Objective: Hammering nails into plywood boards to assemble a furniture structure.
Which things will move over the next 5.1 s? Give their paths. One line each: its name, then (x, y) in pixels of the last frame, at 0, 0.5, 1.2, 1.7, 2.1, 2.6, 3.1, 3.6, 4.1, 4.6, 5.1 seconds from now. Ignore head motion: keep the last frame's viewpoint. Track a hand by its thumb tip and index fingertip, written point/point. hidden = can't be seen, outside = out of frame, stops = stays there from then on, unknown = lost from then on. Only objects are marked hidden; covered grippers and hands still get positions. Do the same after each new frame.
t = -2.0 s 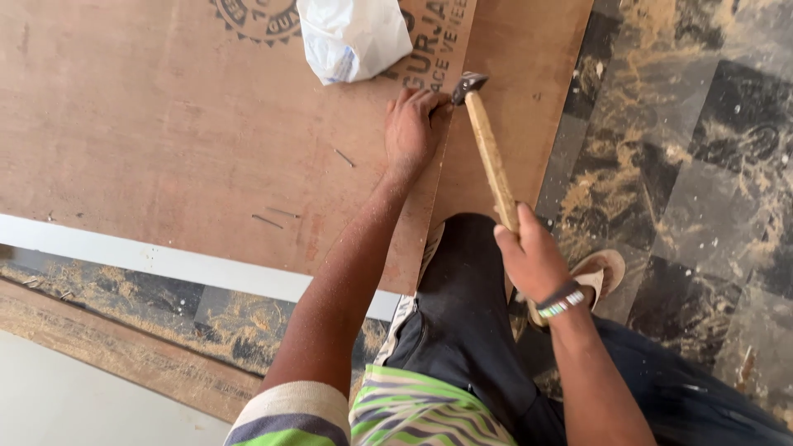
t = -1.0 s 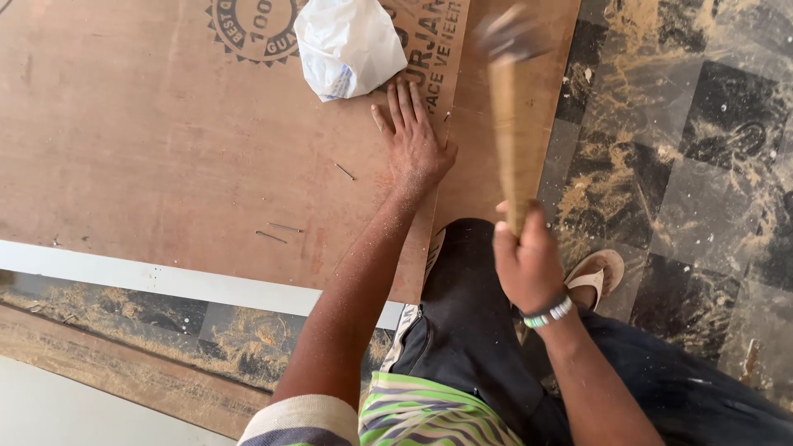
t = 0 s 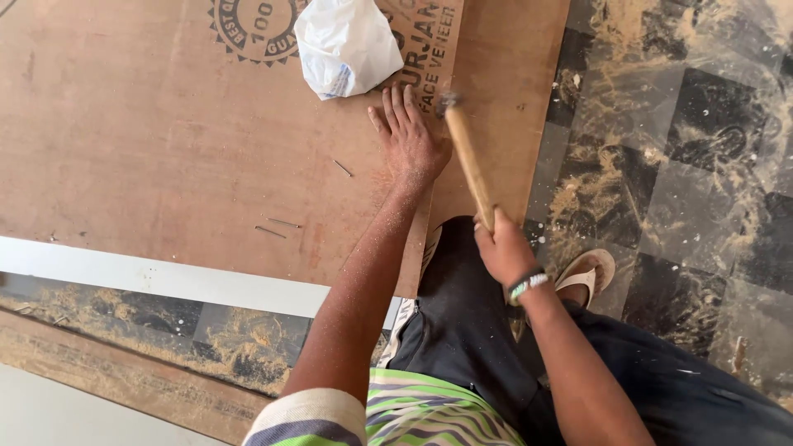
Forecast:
hammer with wooden handle: (472, 171) (485, 167) (620, 187) (533, 177) (551, 168) (478, 182) (510, 167) (670, 208) (715, 163) (722, 193) (558, 140)
left hand: (440, 141)/(403, 88) (436, 161)/(398, 110) (437, 162)/(400, 113) (436, 164)/(401, 116) (440, 163)/(401, 114) (440, 163)/(401, 115) (441, 163)/(399, 115) (406, 166)/(396, 135) (341, 165)/(343, 160) (337, 150)/(337, 136) (430, 67)/(430, 64)
right hand: (489, 217)/(489, 210) (494, 216)/(496, 209) (515, 218)/(513, 209) (505, 214)/(501, 211) (503, 216)/(499, 217) (492, 210)/(494, 221) (512, 216)/(516, 233) (650, 256)/(641, 261) (692, 225)/(665, 223) (704, 239)/(671, 233) (563, 151)/(530, 154)

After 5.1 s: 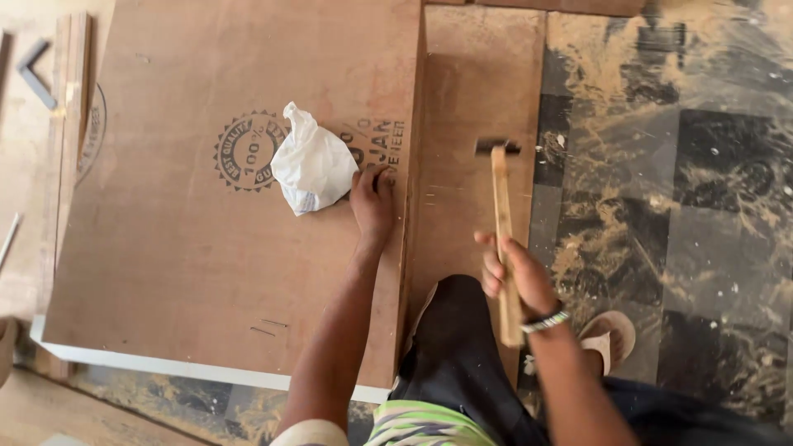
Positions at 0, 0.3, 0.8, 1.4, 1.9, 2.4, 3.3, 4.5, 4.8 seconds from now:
hammer with wooden handle: (503, 225) (442, 180) (493, 208) (490, 200) (459, 154) (446, 128) (459, 109) (462, 129) (449, 159)
left hand: (383, 174)/(384, 170) (381, 166)/(380, 163) (389, 140)/(391, 131) (403, 108)/(402, 105) (407, 112)/(406, 108) (406, 111)/(405, 109) (419, 148)/(376, 101) (409, 150)/(386, 131) (408, 149)/(387, 128)
right hand: (508, 237)/(480, 240) (448, 193)/(433, 205) (488, 225)/(479, 236) (486, 223)/(479, 232) (462, 200)/(459, 192) (454, 180)/(453, 171) (456, 181)/(455, 174) (461, 179)/(461, 179) (459, 192)/(462, 188)

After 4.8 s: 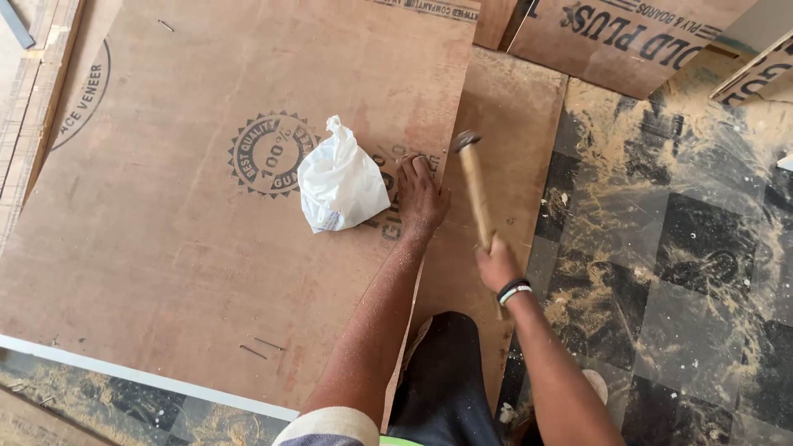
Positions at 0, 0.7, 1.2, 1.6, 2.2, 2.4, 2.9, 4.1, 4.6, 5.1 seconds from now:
hammer with wooden handle: (480, 208) (523, 198) (504, 200) (551, 187) (477, 283) (499, 231) (469, 240) (720, 331) (705, 309) (698, 306)
left hand: (443, 191)/(428, 167) (443, 192)/(426, 172) (446, 191)/(427, 172) (447, 190)/(427, 174) (423, 191)/(420, 176) (421, 192)/(420, 176) (412, 190)/(415, 174) (320, 195)/(307, 184) (326, 184)/(329, 174) (324, 187)/(319, 187)
right hand: (484, 243)/(486, 238) (490, 230)/(488, 226) (490, 243)/(489, 242) (512, 231)/(507, 234) (541, 258)/(521, 260) (500, 244)/(483, 248) (472, 249)/(458, 250) (707, 356)/(672, 343) (695, 337)/(658, 326) (687, 332)/(654, 321)

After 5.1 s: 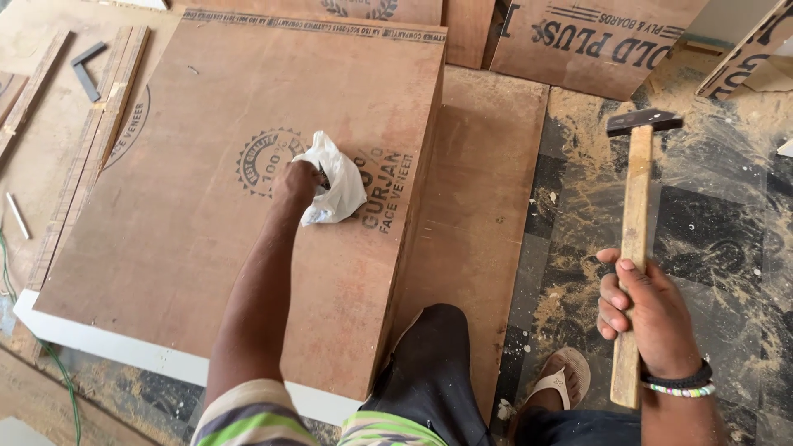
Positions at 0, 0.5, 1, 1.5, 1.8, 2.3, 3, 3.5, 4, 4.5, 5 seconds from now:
hammer with wooden handle: (634, 238) (598, 216) (565, 193) (503, 116) (484, 93) (475, 73) (477, 96) (494, 91) (491, 136) (540, 105) (492, 91)
left hand: (322, 179)/(317, 180) (318, 128)/(319, 131) (434, 69)/(434, 67) (433, 66)/(435, 63) (433, 65)/(436, 63) (434, 65)/(437, 64) (436, 68)/(437, 66) (442, 81)/(411, 52) (416, 81)/(397, 71) (430, 84)/(395, 68) (436, 95)/(398, 70)
right hand: (625, 262)/(600, 259) (593, 247)/(568, 245) (563, 210)/(551, 217) (502, 146)/(493, 140) (485, 119)/(485, 122) (477, 106)/(485, 104) (482, 121)/(481, 118) (497, 117)/(492, 115) (493, 135)/(482, 136) (535, 114)/(528, 122) (492, 110)/(490, 106)

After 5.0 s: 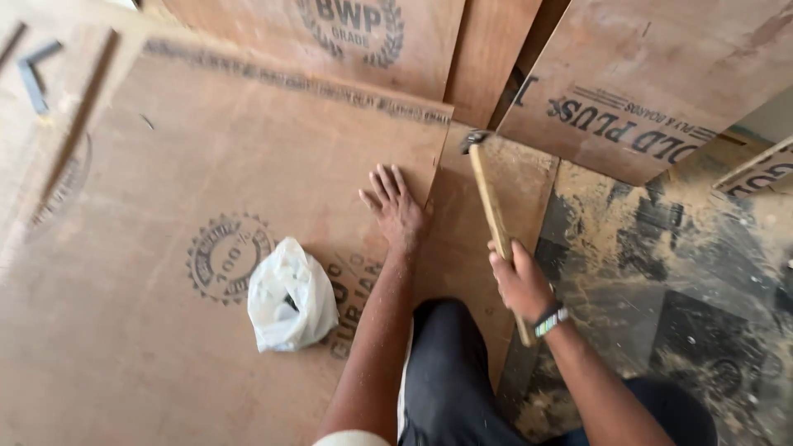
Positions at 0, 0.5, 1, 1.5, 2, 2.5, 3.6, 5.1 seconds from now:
hammer with wooden handle: (496, 225) (468, 217) (476, 217) (470, 223) (467, 216) (464, 212) (484, 197) (473, 260)
left hand: (431, 197)/(390, 164) (432, 197)/(394, 164) (431, 197)/(393, 164) (431, 197)/(395, 164) (428, 198)/(394, 164) (428, 198)/(394, 165) (431, 202)/(387, 165) (393, 197)/(393, 174)
right hand: (493, 251)/(492, 241) (481, 228)/(480, 230) (475, 241)/(479, 244) (475, 239)/(475, 245) (480, 228)/(477, 239) (474, 241)/(475, 244) (485, 228)/(487, 237) (474, 279)/(460, 279)

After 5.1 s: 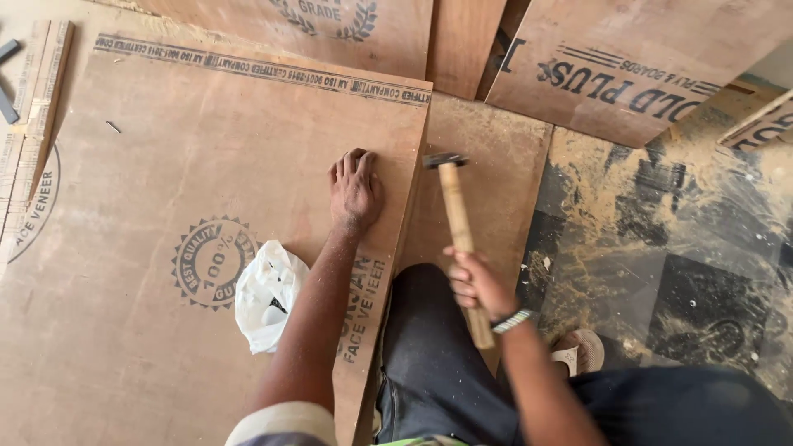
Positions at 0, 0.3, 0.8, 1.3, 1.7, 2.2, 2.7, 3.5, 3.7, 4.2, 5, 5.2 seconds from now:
hammer with wooden handle: (460, 235) (602, 248) (565, 235) (509, 201) (493, 220) (513, 218) (516, 216) (526, 228) (535, 215) (499, 153) (487, 144) (499, 67)
white plastic bag of nails: (270, 297) (270, 297) (270, 297) (270, 297) (272, 310) (277, 321) (278, 314) (278, 324) stops
left hand: (374, 177)/(372, 154) (373, 176)/(366, 161) (385, 197)/(371, 183) (358, 262)/(351, 256) (261, 320)/(261, 315) (272, 320)/(267, 316) (275, 323)/(270, 322) (419, 133)/(416, 127) (421, 129)/(418, 124) (421, 128)/(418, 123) (433, 158)/(377, 134) (424, 155)/(374, 140)
right hand: (462, 254)/(449, 255) (588, 260)/(575, 261) (560, 243)/(544, 243) (501, 205)/(500, 210) (483, 218)/(492, 224) (511, 218)/(507, 229) (513, 216)/(511, 228) (529, 235)/(525, 238) (540, 228)/(532, 223) (521, 185)/(515, 167) (517, 161)/(515, 153) (531, 135)/(529, 126)

